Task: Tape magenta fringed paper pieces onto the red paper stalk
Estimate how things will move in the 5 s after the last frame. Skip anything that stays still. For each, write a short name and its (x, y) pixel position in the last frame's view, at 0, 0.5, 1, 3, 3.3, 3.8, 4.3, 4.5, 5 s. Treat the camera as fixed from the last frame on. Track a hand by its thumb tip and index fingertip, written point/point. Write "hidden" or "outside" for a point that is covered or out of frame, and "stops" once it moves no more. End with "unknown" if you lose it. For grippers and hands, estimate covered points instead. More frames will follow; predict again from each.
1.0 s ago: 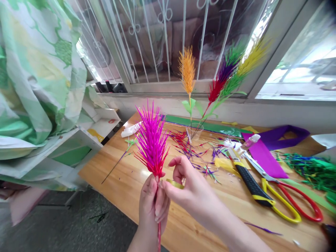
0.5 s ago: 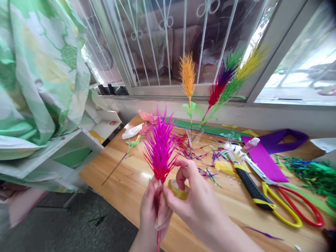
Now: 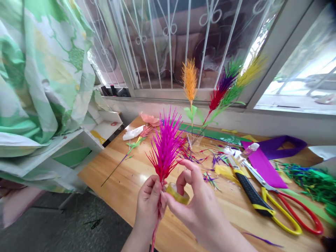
magenta fringed paper flower on red stalk: (164, 160) (159, 161) (163, 161) (158, 164) (164, 167) (167, 167) (176, 166) (175, 165) (174, 160)
yellowish tape roll: (177, 194) (169, 190) (173, 191) (146, 175) (150, 177) (154, 179) (163, 181) stops
small red fringed paper piece: hidden hidden hidden hidden hidden (187, 150) (173, 172) stops
left hand: (159, 182)/(161, 183) (155, 180)/(160, 182) (158, 181)/(159, 187) (159, 173)/(163, 174) (161, 179)/(163, 179) (164, 179)/(167, 179) (173, 180)/(177, 186) (173, 182)/(178, 186) (174, 183)/(176, 190)
right hand: (170, 190)/(178, 162) (169, 193)/(172, 165) (169, 193)/(179, 162) (164, 167)/(162, 165) (189, 155)/(191, 152) (190, 152)/(190, 151) (180, 179)/(180, 183) stops

